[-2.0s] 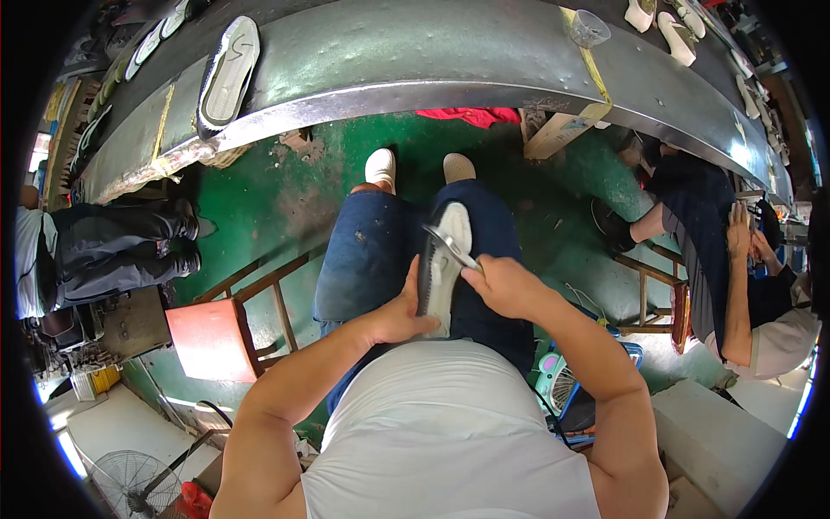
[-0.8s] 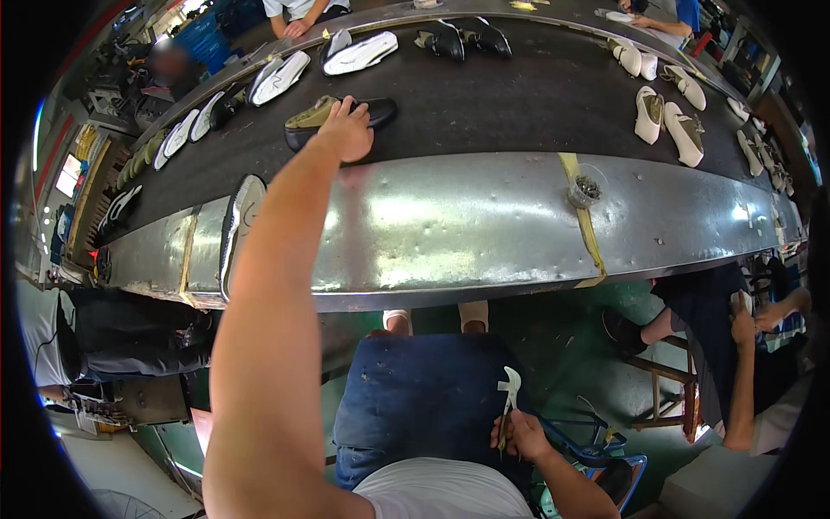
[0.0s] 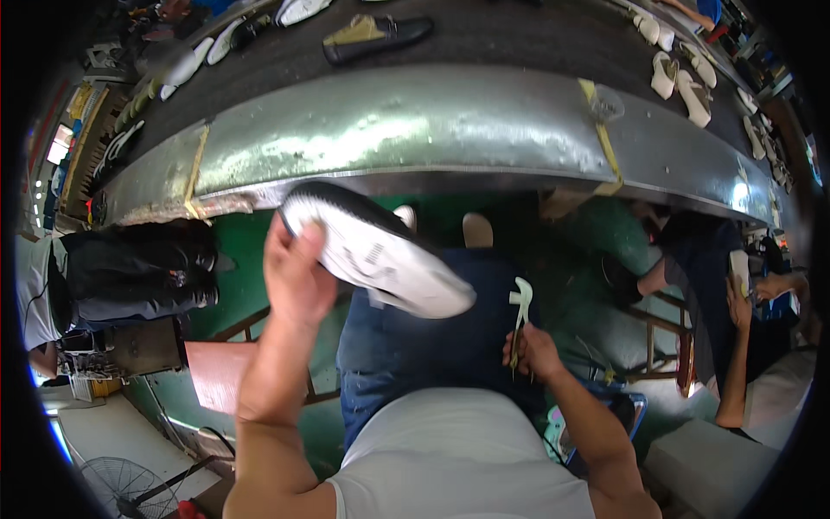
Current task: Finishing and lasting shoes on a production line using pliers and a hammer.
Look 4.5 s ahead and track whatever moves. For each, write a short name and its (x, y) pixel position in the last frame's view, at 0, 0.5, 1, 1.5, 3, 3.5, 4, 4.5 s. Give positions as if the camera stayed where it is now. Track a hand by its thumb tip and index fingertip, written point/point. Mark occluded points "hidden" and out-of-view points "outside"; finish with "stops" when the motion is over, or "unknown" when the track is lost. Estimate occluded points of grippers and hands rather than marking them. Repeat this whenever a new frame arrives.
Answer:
metal lasting pliers: (521, 315) (525, 318) (494, 339) (474, 317) (495, 276) (498, 306) (504, 294) (519, 325)
black loafer on a last with rope loop: (376, 253) (477, 340) (450, 331) (441, 334) (435, 322) (453, 347) (460, 328) (472, 327)
left hand: (317, 224)/(317, 197) (500, 349)/(496, 297) (461, 318)/(455, 262) (439, 298)/(437, 268) (437, 323)/(408, 263) (450, 359)/(435, 317) (444, 315)/(444, 323) (462, 364)/(448, 317)
right hand: (528, 321)/(509, 338) (530, 324)/(510, 337) (497, 377)/(493, 363) (480, 350)/(482, 355) (480, 314)/(484, 305) (474, 344)/(478, 318) (474, 330)/(483, 318) (522, 359)/(526, 341)

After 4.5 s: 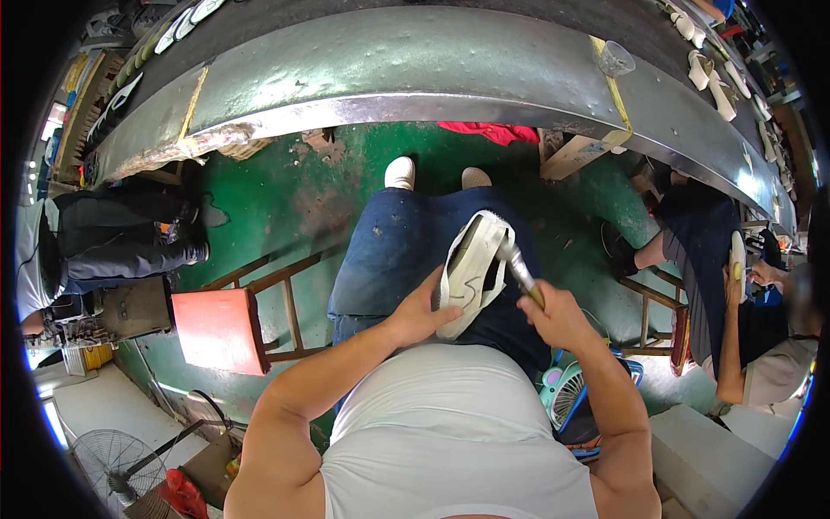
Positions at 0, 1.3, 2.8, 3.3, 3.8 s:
metal lasting pliers: (521, 272) (487, 288) (476, 281) (499, 285) (525, 284)
black loafer on a last with rope loop: (472, 272) (467, 269) (468, 270) (467, 264) (468, 244)
left hand: (460, 311)/(447, 260) (433, 259)/(440, 255) (445, 293)/(432, 268) (449, 320)/(435, 265) (488, 181)/(479, 175)
right hand: (523, 308)/(527, 291) (504, 311)/(510, 287) (485, 300)/(494, 300) (503, 312)/(502, 314) (517, 316)/(512, 304)

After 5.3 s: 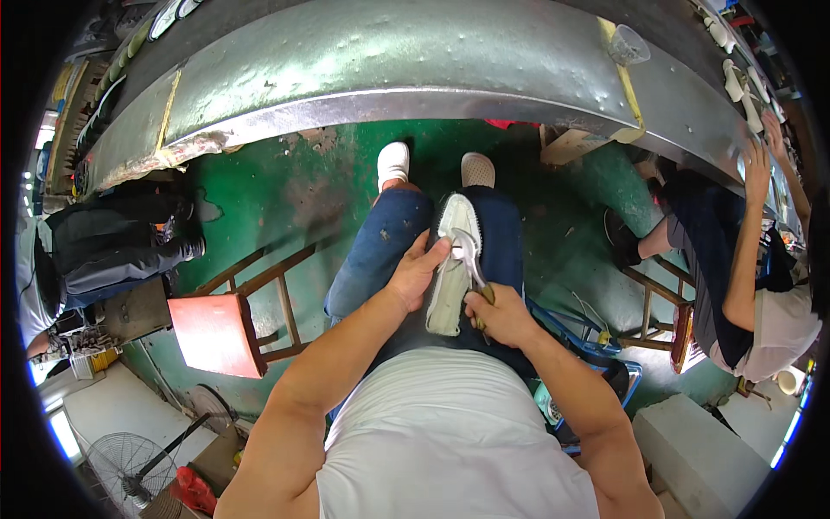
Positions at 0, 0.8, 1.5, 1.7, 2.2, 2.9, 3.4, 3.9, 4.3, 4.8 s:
metal lasting pliers: (475, 272) (499, 241) (526, 227) (482, 222) (511, 268) (488, 293) (488, 331) (511, 317) (508, 263) (522, 268)
black loafer on a last with rope loop: (454, 263) (460, 262) (460, 259) (462, 263) (458, 263) (464, 262) (465, 261) (459, 267) (459, 266) (433, 218)
left hand: (447, 238)/(441, 229) (464, 241)/(458, 228) (467, 231)/(454, 229) (473, 235)/(460, 228) (474, 243)/(454, 226) (476, 246)/(459, 231) (465, 275)/(438, 227) (456, 310)/(420, 250) (457, 316)/(422, 248) (388, 236)/(438, 195)
right hand: (467, 294)/(472, 307) (520, 267)/(524, 272) (533, 252)/(530, 264) (498, 239)/(513, 248) (529, 299)/(533, 298) (504, 306)/(509, 294) (510, 349)/(518, 337) (522, 339)/(523, 344) (503, 293)/(502, 305) (529, 278)/(510, 292)

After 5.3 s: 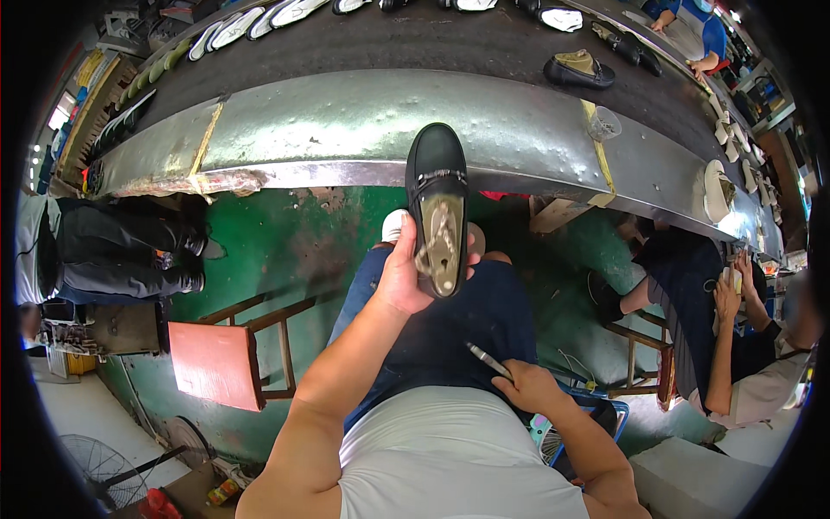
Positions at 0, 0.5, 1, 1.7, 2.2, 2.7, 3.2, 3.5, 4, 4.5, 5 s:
metal lasting pliers: (490, 361) (483, 367) (485, 354) (494, 291) (488, 296) (483, 308) (501, 342) (492, 337) (483, 322) (484, 304) (472, 300)
black loafer on a last with rope loop: (437, 208) (448, 186) (526, 49) (556, 56) stops
black loafer on a last: hidden outside outside outside (478, 14) (396, 89) (404, 160) (437, 315) (444, 322) (449, 313) (445, 312)
black loafer on a last: hidden outside outside outside (452, 5) (327, 73) (327, 92) stops
left hand: (399, 214)/(457, 217) (406, 178)/(471, 179) (485, 30)/(516, 53) (490, 15)/(464, 3) (458, 23)/(432, 21) (350, 140)/(349, 76) (427, 142)/(417, 105) (436, 293)/(441, 258) (446, 310)/(448, 256) (454, 280)/(451, 250) (443, 282)/(452, 252)
right hand: (495, 381)/(506, 373) (486, 382)/(504, 370) (488, 367)/(503, 360) (496, 300)/(501, 301) (488, 305)/(498, 314) (482, 328)/(495, 333) (495, 370)/(500, 357) (493, 365)/(493, 351) (491, 349)/(475, 351) (483, 329)/(480, 334) (476, 324)/(485, 316)

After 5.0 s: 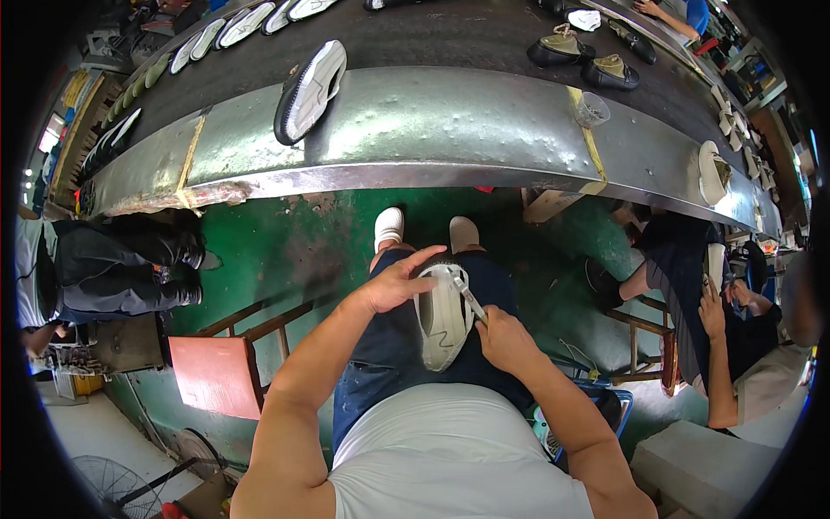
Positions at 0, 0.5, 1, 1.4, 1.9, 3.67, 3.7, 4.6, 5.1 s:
metal lasting pliers: (469, 298) (485, 256) (485, 296) (506, 321) (465, 341) (461, 327) (462, 324) (491, 331) (484, 311)
black loafer on a last: (442, 314) (447, 309) (450, 312) (455, 315) (453, 318) (454, 315) (456, 314) (450, 313) (462, 315)
left hand: (438, 282)/(446, 250) (448, 273)/(449, 255) (429, 323)/(430, 291) (442, 359)/(423, 309) (428, 320)/(432, 308) (442, 342)/(423, 301) (442, 344)/(423, 300) (436, 318)/(437, 297) (439, 309)/(437, 301)
right hand: (475, 322)/(484, 314) (486, 285)/(489, 293) (470, 329)/(488, 315) (510, 346)/(519, 328) (492, 363)/(495, 350) (473, 340)/(484, 346) (473, 342)/(484, 349) (502, 360)/(498, 337) (496, 332)/(502, 340)

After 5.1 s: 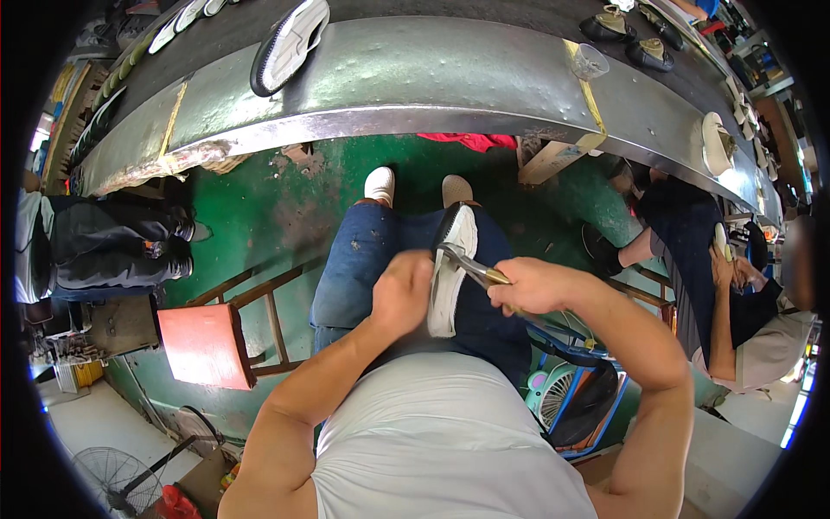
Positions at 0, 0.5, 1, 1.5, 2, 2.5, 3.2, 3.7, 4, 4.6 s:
metal lasting pliers: (475, 267) (455, 286) (480, 285) (476, 243) (473, 301) (458, 302) (471, 328) (462, 345) (458, 296) (496, 284)
black loafer on a last: (450, 269) (442, 267) (450, 272) (446, 269) (444, 273) (441, 275) (451, 275) (446, 275) (448, 276) (434, 174)
left hand: (427, 265)/(425, 256) (433, 248)/(433, 235) (451, 253)/(449, 240) (456, 254)/(446, 246) (458, 255)/(454, 253) (452, 262)/(448, 260) (453, 291)/(437, 246) (435, 325)/(413, 270) (439, 330)/(414, 267) (384, 164)/(461, 175)
right hand: (488, 290)/(495, 299) (451, 310)/(456, 307) (494, 306)/(475, 313) (485, 261)/(498, 273) (496, 321)/(491, 299) (472, 324)/(476, 311) (489, 351)/(492, 349) (497, 357)/(500, 349) (471, 316)/(482, 309) (494, 303)/(498, 313)

